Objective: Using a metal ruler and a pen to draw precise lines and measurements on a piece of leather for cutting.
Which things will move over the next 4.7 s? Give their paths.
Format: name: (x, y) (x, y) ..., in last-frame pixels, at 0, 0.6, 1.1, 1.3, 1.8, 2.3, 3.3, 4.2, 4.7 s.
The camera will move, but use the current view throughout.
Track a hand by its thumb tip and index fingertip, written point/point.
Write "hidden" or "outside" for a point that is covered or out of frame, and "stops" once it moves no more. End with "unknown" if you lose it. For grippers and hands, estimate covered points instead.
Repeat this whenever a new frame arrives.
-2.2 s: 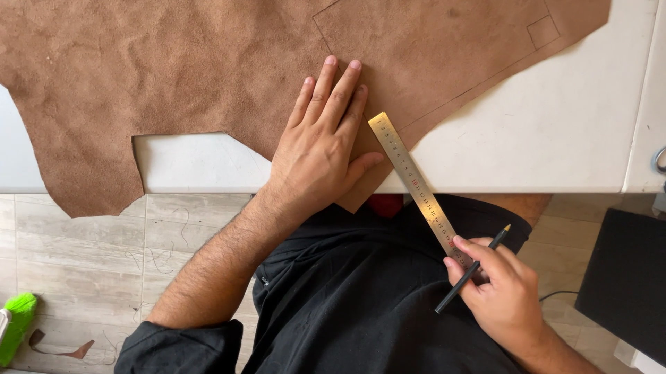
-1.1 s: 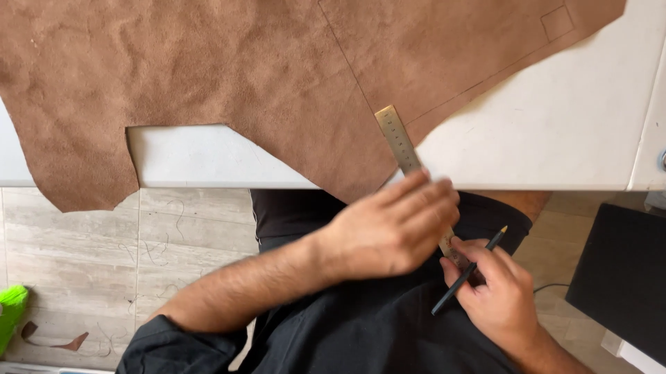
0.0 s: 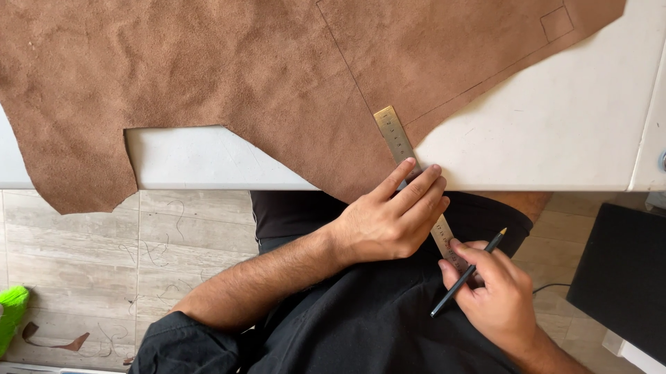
black pen: (468, 272) (470, 272) (471, 271) (471, 271) (470, 270) (472, 271) (460, 68) (449, 81) (447, 86)
right hand: (445, 261)/(454, 245) (446, 262)/(455, 244) (446, 261)/(457, 242) (447, 262)/(456, 243) (447, 260)/(456, 242) (445, 262)/(456, 241) (406, 87)/(407, 94) (393, 98)/(398, 100) (389, 103)/(395, 101)

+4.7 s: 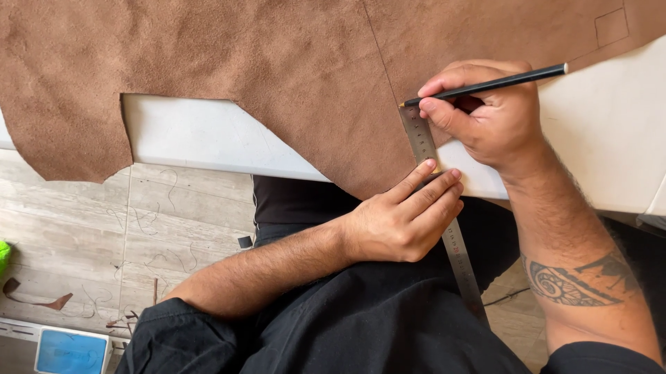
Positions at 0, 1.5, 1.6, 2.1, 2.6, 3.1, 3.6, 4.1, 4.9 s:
brown leather hide: (304, 46) outside (380, 6) (384, 40) (429, 51) (413, 38) (419, 25) outside (458, 4)
metal ruler: (447, 215) (520, 181) (534, 175) (558, 162) (570, 167) (546, 197) (516, 199) (502, 191) (498, 189)
black pen: (484, 86) (552, 279) (560, 279) (578, 265) (589, 269) (573, 288) (541, 282) (529, 285) (525, 289)
left hand: (446, 215)/(459, 199) (297, 65)/outside (293, 89)/outside (336, 138)/(325, 45) (402, 169)/(417, 71) (449, 120)/(453, 25) (488, 112)/(529, 46) (530, 117)/(562, 76) (525, 117)/(561, 73)
right hand: (416, 98)/(424, 96) (512, 258)/(534, 236) (524, 252)/(546, 229) (541, 242)/(566, 218) (558, 244)/(574, 219) (536, 267)/(549, 238) (507, 264)/(514, 242) (497, 265)/(506, 248) (493, 270)/(503, 251)

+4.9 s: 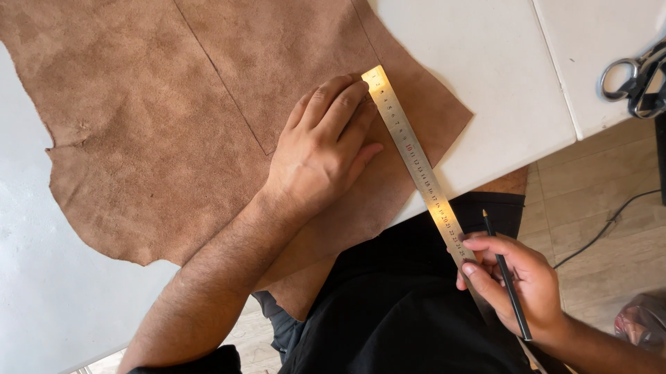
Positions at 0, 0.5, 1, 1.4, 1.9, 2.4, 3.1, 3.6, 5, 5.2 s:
black pen: (507, 275) (506, 275) (506, 275) (502, 275) (502, 274) (502, 273) (502, 272) (501, 271) (418, 28) (416, 31)
left hand: (378, 144)/(373, 101) (379, 144)/(375, 99) (381, 141)/(373, 105) (401, 171)/(392, 135) (397, 169)/(392, 133) (397, 167)/(391, 132) (401, 173)/(395, 134) (407, 193)/(394, 136) stops
right hand: (468, 269)/(466, 246) (468, 270)/(465, 245) (467, 269)/(466, 246) (464, 270)/(461, 248) (464, 269)/(462, 247) (464, 268)/(462, 246) (464, 266)/(461, 245) (463, 264)/(459, 243) (394, 32)/(394, 42) (382, 40)/(386, 45)

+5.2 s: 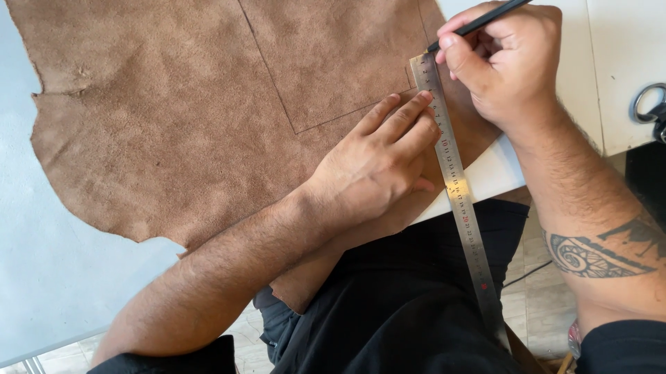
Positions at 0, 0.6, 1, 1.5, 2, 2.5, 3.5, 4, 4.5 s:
black pen: (481, 22) (480, 27) (561, 31) (506, 274) (497, 273) stops
left hand: (434, 188)/(430, 128) (433, 186)/(426, 134) (431, 188)/(418, 144) (435, 181)/(435, 125) (432, 180)/(428, 129) (435, 172)/(426, 131) (431, 176)/(428, 126) stops
right hand: (443, 26)/(442, 33) (434, 34)/(431, 37) (522, 24)/(511, 20) (466, 262)/(482, 233) (458, 260)/(477, 229) stops

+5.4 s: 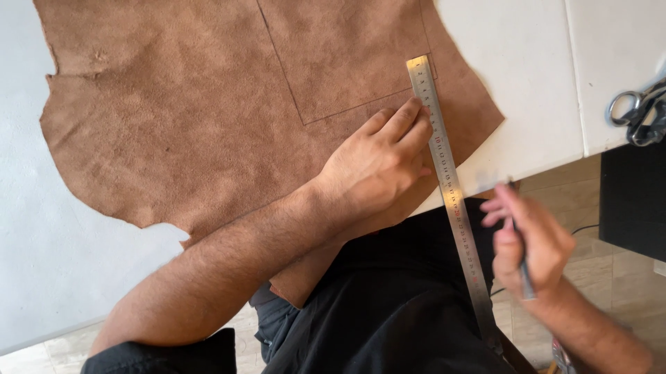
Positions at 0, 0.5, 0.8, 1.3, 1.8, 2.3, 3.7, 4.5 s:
black pen: (519, 241) (475, 20) (468, 24) (463, 28) (462, 30) (462, 31) (457, 34) (576, 67)
left hand: (435, 159)/(428, 125) (435, 170)/(426, 132) (436, 168)/(425, 131) (438, 163)/(429, 129) (437, 160)/(428, 131) (444, 159)/(432, 123) (433, 150)/(433, 112) (436, 152)/(430, 129)
right hand: (506, 231)/(498, 189) (454, 21)/(443, 30) (441, 21)/(436, 32) (437, 26)/(429, 37) (436, 29)/(428, 39) (438, 28)/(431, 40) (437, 31)/(431, 42) (550, 54)/(536, 52)

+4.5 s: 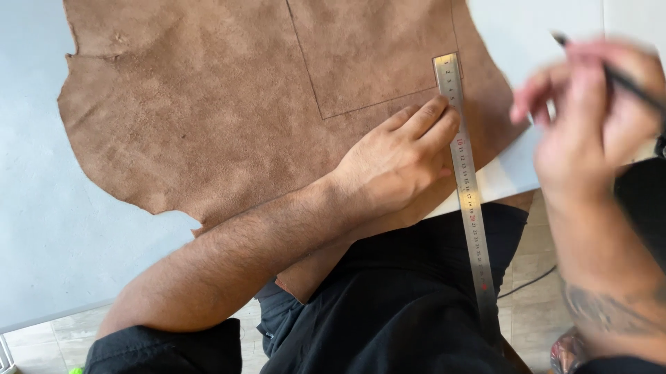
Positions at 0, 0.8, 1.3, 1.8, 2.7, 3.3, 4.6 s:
brown leather hide: (291, 97) (291, 97) (309, 109) (330, 107) (325, 108) stops
metal ruler: (467, 188) (502, 178) (466, 190) (426, 202) (417, 199) stops
black pen: (614, 75) (544, 295) (528, 295) (493, 297) (478, 308) (475, 310) (474, 312)
left hand: (456, 155)/(450, 131) (433, 175)/(425, 158) (368, 178)/(323, 90) (372, 156)/(339, 87) (371, 157)/(340, 103) (372, 157)/(341, 118) (443, 238)/(460, 224)
right hand: (587, 60)/(571, 57) (504, 276)/(520, 250) (490, 286)/(508, 253) (462, 291)/(468, 258) (448, 295)/(456, 264) stops

